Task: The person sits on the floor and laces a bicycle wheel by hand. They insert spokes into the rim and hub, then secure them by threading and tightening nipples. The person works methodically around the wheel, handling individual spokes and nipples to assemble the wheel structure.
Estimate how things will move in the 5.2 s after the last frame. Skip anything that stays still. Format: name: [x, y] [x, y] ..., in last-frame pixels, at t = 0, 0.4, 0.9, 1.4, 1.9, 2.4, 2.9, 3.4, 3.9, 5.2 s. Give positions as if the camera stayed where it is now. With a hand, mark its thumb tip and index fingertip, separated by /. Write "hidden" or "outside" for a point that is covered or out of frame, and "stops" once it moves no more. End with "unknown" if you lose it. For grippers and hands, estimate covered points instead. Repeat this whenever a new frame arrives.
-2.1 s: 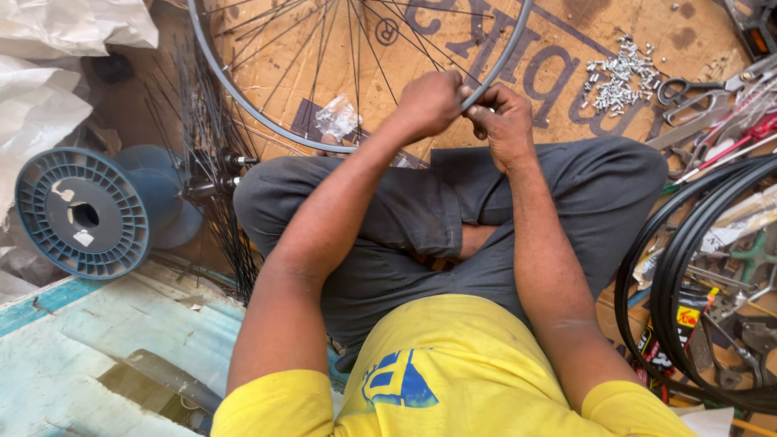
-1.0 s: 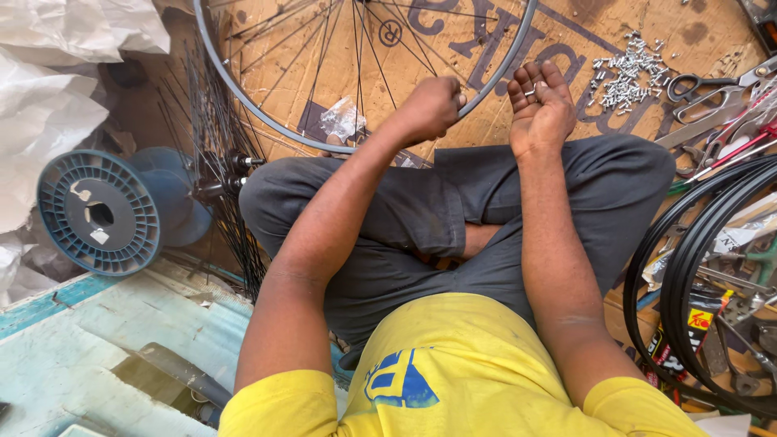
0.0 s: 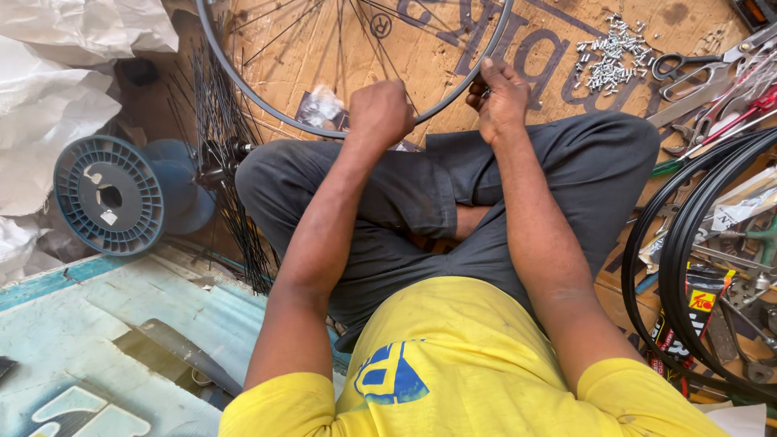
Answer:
spoked bicycle wheel: [354, 36] [336, 55] [345, 64] [338, 69] [340, 61] [337, 59] [338, 59] [342, 56] [338, 49] [338, 36]
left hand: [411, 101]/[400, 98] [422, 80]/[415, 73] [429, 87]/[418, 80] [430, 84]/[421, 74] [430, 83]/[421, 75] [431, 82]/[420, 74] [436, 81]/[426, 72] [446, 82]/[436, 91] stops
right hand: [487, 61]/[485, 71] [475, 72]/[472, 72] [450, 108]/[451, 101] [439, 102]/[441, 101] [433, 97]/[441, 96] [436, 99]/[445, 98] [440, 99]/[447, 94] [441, 103]/[446, 98] [445, 100]/[448, 96] [449, 97]/[457, 91]

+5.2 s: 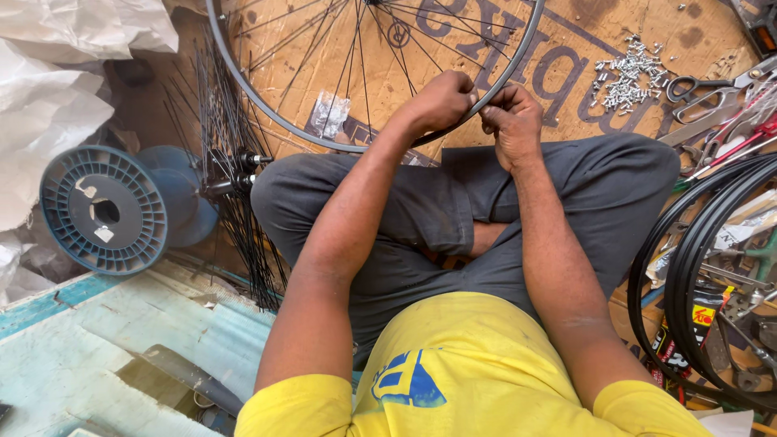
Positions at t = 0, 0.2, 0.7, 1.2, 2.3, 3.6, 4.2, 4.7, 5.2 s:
spoked bicycle wheel: [374, 40] [379, 39] [379, 45] [375, 43] [387, 6] [543, 28] [451, 10] [476, 27] [483, 55]
left hand: [480, 92]/[471, 100] [482, 90]/[467, 101] [483, 91]/[473, 98] [483, 89]/[466, 102] [498, 175]/[493, 164] [429, 47]/[473, 8] [427, 14]/outside [473, 40]/[466, 19] [500, 80]/[483, 62]
right hand: [485, 108]/[494, 102] [487, 108]/[500, 103] [500, 99]/[507, 89] [504, 96]/[505, 87] [408, 26]/outside unknown

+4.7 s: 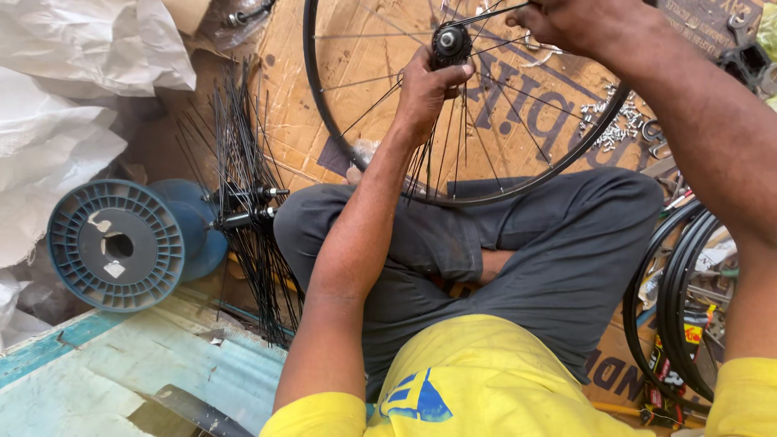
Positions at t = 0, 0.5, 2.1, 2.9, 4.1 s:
spoked bicycle wheel: [467, 58] [474, 81] [450, 72] [427, 75] [455, 70]
left hand: [466, 68]/[459, 52] [490, 100]/[474, 86] [470, 84]/[454, 75] [438, 78]/[415, 49] [446, 83]/[440, 83]
right hand: [514, 20]/[537, 18] [520, 89]/[544, 76] [490, 70]/[446, 47] [545, 28]/[545, 28] [498, 101]/[497, 109]

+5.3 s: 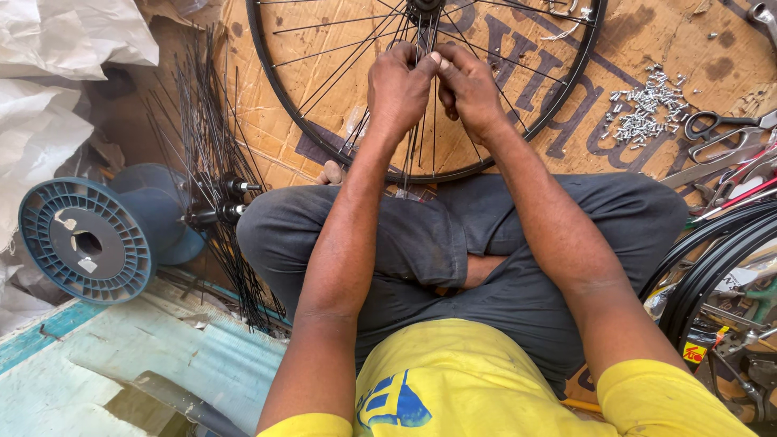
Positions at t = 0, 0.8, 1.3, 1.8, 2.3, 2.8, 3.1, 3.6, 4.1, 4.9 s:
left hand: [435, 54]/[423, 73] [434, 57]/[419, 74] [424, 63]/[422, 69] [427, 63]/[415, 73] [437, 64]/[433, 70] [442, 60]/[435, 74] [439, 69]/[435, 76] [442, 62]/[442, 64] [448, 60]/[448, 70] [402, 62]/[388, 57]
right hand: [436, 61]/[431, 55] [433, 78]/[429, 78] [432, 51]/[424, 45] [526, 15]/[537, 8] [449, 84]/[451, 99] [452, 90]/[454, 93] [451, 89]/[452, 93] [457, 92]/[463, 71] [472, 79]/[462, 90] [454, 109]/[455, 106]

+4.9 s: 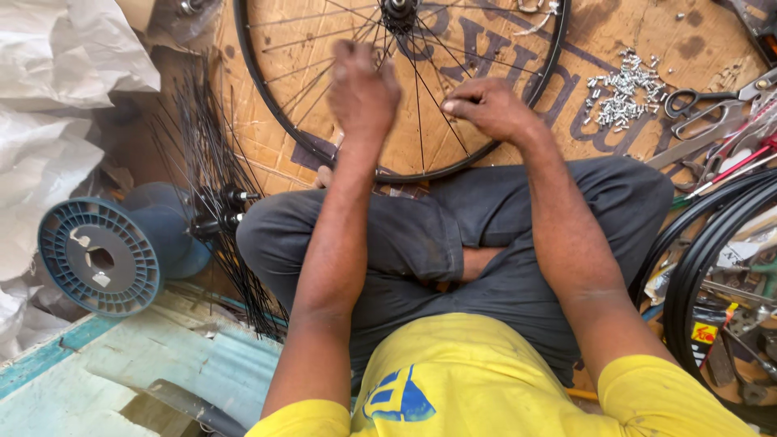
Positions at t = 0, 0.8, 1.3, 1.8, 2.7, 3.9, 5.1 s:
spoked bicycle wheel: [401, 44] [398, 99] [405, 73] [400, 63] [390, 98] stops
left hand: [393, 64]/[380, 60] [461, 146]/[442, 133] [449, 137]/[441, 128] [450, 135]/[437, 121] [458, 123]/[448, 113] [458, 120]/[443, 111] [445, 142]/[440, 148]
right hand: [447, 106]/[448, 103] [464, 118]/[473, 118] [475, 99]/[480, 100] [456, 102]/[465, 98] [471, 160]/[471, 155] [457, 153]/[468, 156] [451, 159]/[456, 158]

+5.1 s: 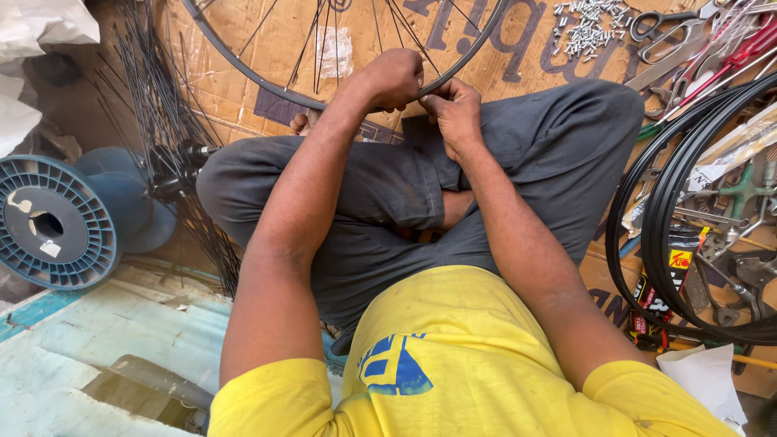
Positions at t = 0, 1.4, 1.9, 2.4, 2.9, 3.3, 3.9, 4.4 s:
spoked bicycle wheel: [346, 30] [349, 35] [348, 33] [328, 33] [330, 56] [323, 47] [326, 25] [326, 13]
left hand: [415, 78]/[411, 86] [400, 96]/[389, 100] [410, 72]/[402, 67] [416, 63]/[414, 65] [416, 67]/[414, 71] [420, 72]/[415, 77] [421, 66]/[416, 73] [424, 70]/[418, 70]
right hand: [423, 97]/[429, 96] [490, 43]/[489, 38] [482, 46]/[484, 42] [443, 90]/[441, 83] [430, 91]/[438, 87] [426, 93]/[435, 88] [432, 91]/[437, 82] [434, 90]/[434, 83]

